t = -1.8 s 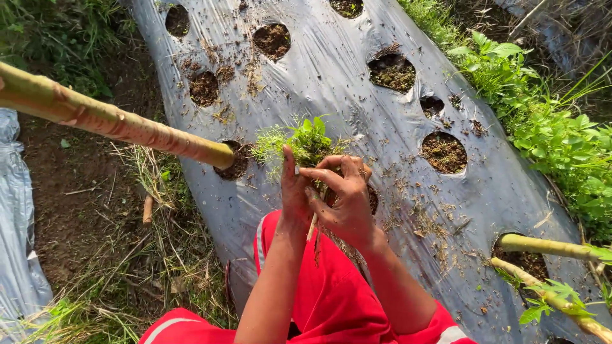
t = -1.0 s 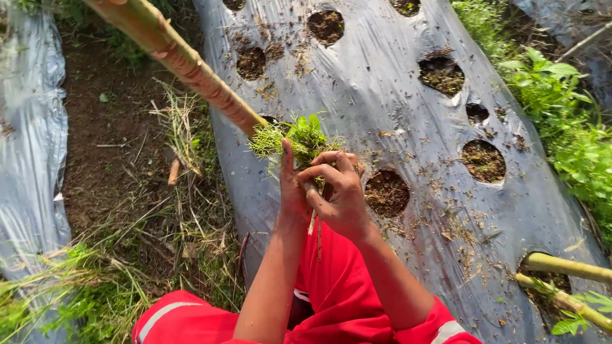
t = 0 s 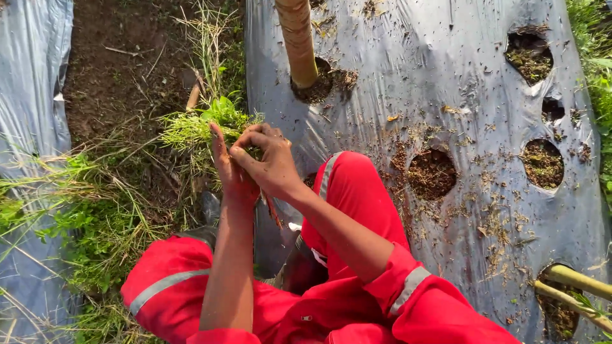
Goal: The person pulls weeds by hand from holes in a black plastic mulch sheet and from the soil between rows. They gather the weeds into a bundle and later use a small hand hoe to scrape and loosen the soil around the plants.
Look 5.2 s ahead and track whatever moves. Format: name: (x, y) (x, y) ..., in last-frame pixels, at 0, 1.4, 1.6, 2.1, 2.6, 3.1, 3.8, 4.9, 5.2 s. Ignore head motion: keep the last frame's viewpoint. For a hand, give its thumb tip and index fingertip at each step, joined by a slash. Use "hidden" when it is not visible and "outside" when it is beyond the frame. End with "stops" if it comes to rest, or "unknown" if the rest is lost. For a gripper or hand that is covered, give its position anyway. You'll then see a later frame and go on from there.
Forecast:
bundle of green weeds: (216, 132) (199, 88) (188, 54) (104, 7) outside outside outside outside outside
left hand: (212, 127)/(249, 135) (210, 105)/(229, 103) (198, 60)/(210, 62) outside/(126, 23) outside/(126, 13) outside outside outside outside
right hand: (233, 150)/(232, 149) (214, 102)/(213, 101) (213, 64)/(213, 68) (203, 27)/(202, 28) outside outside outside outside outside

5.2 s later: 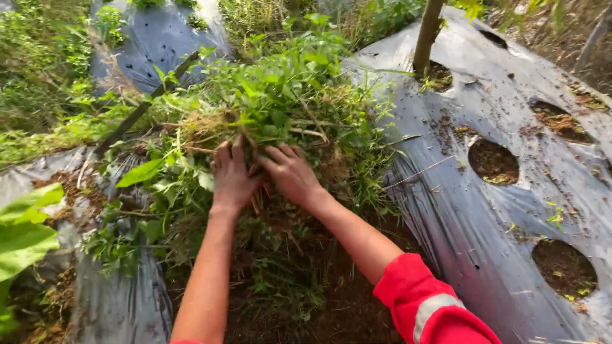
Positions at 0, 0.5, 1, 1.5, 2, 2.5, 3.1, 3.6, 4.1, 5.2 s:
bundle of green weeds: (256, 126) (315, 258) (315, 258) (315, 258) (315, 258) (315, 258) (315, 258) (315, 258) (315, 258) hidden
left hand: (262, 172)/(241, 138) (219, 194)/(218, 189) (421, 235)/(423, 233) (419, 257)/(431, 260) (410, 257)/(422, 254) (420, 272)/(430, 272) (440, 279)/(434, 276) (427, 281)/(424, 283) (386, 279)/(381, 280) (370, 326)/(363, 326)
right hand: (267, 167)/(257, 158) (270, 215)/(248, 194) (414, 255)/(400, 240) (415, 274)/(409, 266) (421, 303)/(416, 289) (425, 297)/(419, 293) (575, 255)/(588, 239) (611, 272)/(603, 264) (436, 245)/(430, 240) outside

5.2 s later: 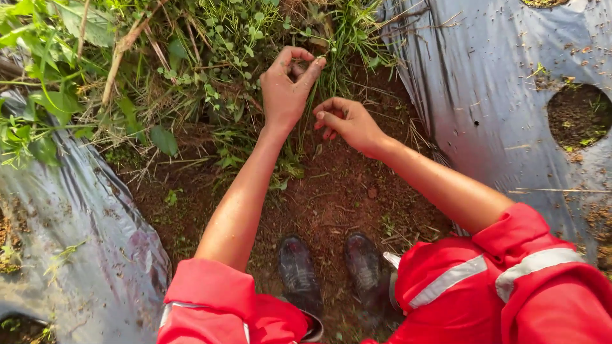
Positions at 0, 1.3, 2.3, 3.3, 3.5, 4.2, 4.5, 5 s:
small hand hoe with wooden handle: hidden (399, 332) (388, 311) outside outside outside outside outside
left hand: (318, 61)/(311, 60) (316, 331)/(311, 332) outside outside outside outside outside outside
right hand: (319, 116)/(316, 114) (417, 308)/(422, 284) (386, 307)/(393, 300) outside outside outside outside outside

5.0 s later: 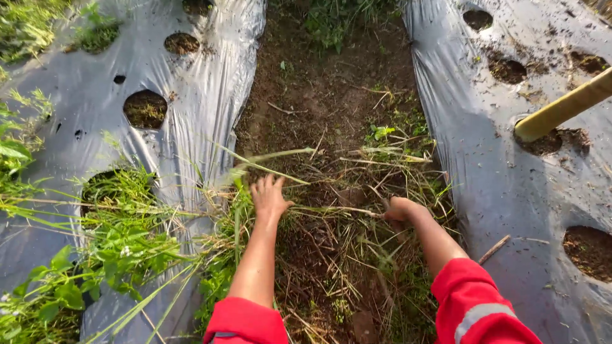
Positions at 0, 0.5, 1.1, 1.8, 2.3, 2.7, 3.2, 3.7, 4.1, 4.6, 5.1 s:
small hand hoe with wooden handle: (381, 199) (359, 197) (336, 194) (295, 149) (300, 138) (293, 143) (283, 151) (293, 126) (293, 147) (294, 146) (315, 114)
bunch of long grass stalks: (225, 210) (225, 210) (218, 224) (229, 213) (271, 219) (271, 234) (261, 229) (260, 225) (262, 223) (265, 225) (262, 228)
left hand: (292, 204)/(282, 180) (255, 213)/(249, 190) (248, 200)/(243, 195) (258, 199)/(255, 189) (279, 187)/(271, 185) (276, 186)/(279, 198) (284, 187)/(279, 194) (285, 194)/(281, 193) (284, 196)/(279, 195) (282, 201)/(276, 199) (284, 206)/(282, 205)
right hand: (380, 217)/(391, 210) (353, 208)/(366, 208) (325, 208)/(332, 209) (295, 155)/(289, 166) (297, 147)/(295, 158) (296, 150)/(294, 163) (289, 157)/(290, 170) (296, 138)/(293, 153) (295, 154)/(298, 166) (299, 155)/(299, 164) (308, 131)/(302, 141)

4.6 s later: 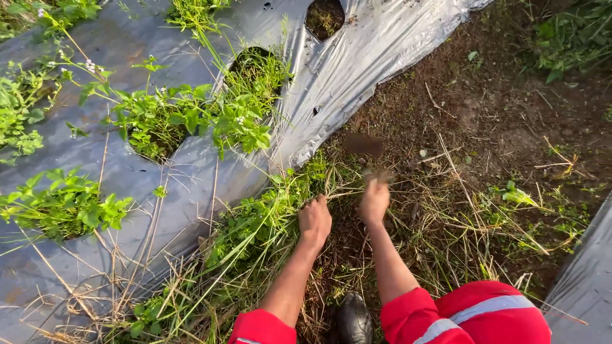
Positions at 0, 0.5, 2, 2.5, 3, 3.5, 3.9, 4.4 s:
small hand hoe with wooden handle: (380, 166) (432, 154) (352, 173) (431, 142) (369, 158) (346, 175) (394, 154) (362, 169)
bunch of long grass stalks: (282, 220) (281, 217) (266, 216) (267, 215) (266, 220) (264, 219) (260, 221) (257, 214)
left hand: (319, 209)/(318, 201) (320, 212)/(321, 208) (310, 207)/(310, 206) (310, 208)/(308, 203) (311, 214)/(310, 210) (320, 193)/(312, 197) (326, 195)/(309, 205) (319, 195)/(308, 203)
right hand: (376, 180)/(369, 187) (407, 165)/(391, 169) (356, 184)/(348, 194) (407, 147)/(391, 151) (358, 172)/(354, 182) (336, 192)/(339, 201) (375, 163)/(362, 173) (353, 180)/(351, 188)

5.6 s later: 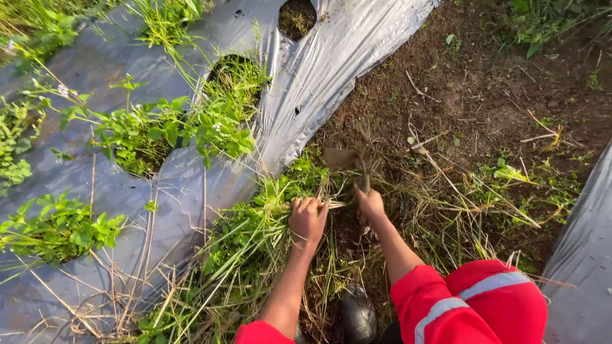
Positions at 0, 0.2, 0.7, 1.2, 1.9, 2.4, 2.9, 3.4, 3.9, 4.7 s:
small hand hoe with wooden handle: (363, 173) (368, 164) (370, 157) (362, 156) (373, 162) (350, 173) (362, 139) (362, 161) (335, 182) (364, 156)
bunch of long grass stalks: (271, 225) (271, 223) (270, 229) (268, 225) (270, 224) (265, 255) hidden hidden hidden hidden
left hand: (325, 200)/(320, 207) (326, 199)/(320, 209) (321, 203)/(316, 213) (317, 202)/(316, 212) (323, 199)/(318, 207) (318, 217)/(301, 196) (301, 230)/(294, 209) (308, 231)/(296, 209) (302, 214)/(307, 229) (309, 239)/(299, 217)
right hand: (354, 187)/(357, 197) (358, 176)/(359, 183) (356, 166)/(359, 173) (358, 170)/(359, 175) (364, 182)/(367, 189) (345, 189)/(346, 195) (343, 159)/(342, 167) (348, 179)/(347, 183) (330, 205)/(329, 207) (354, 178)/(353, 184)

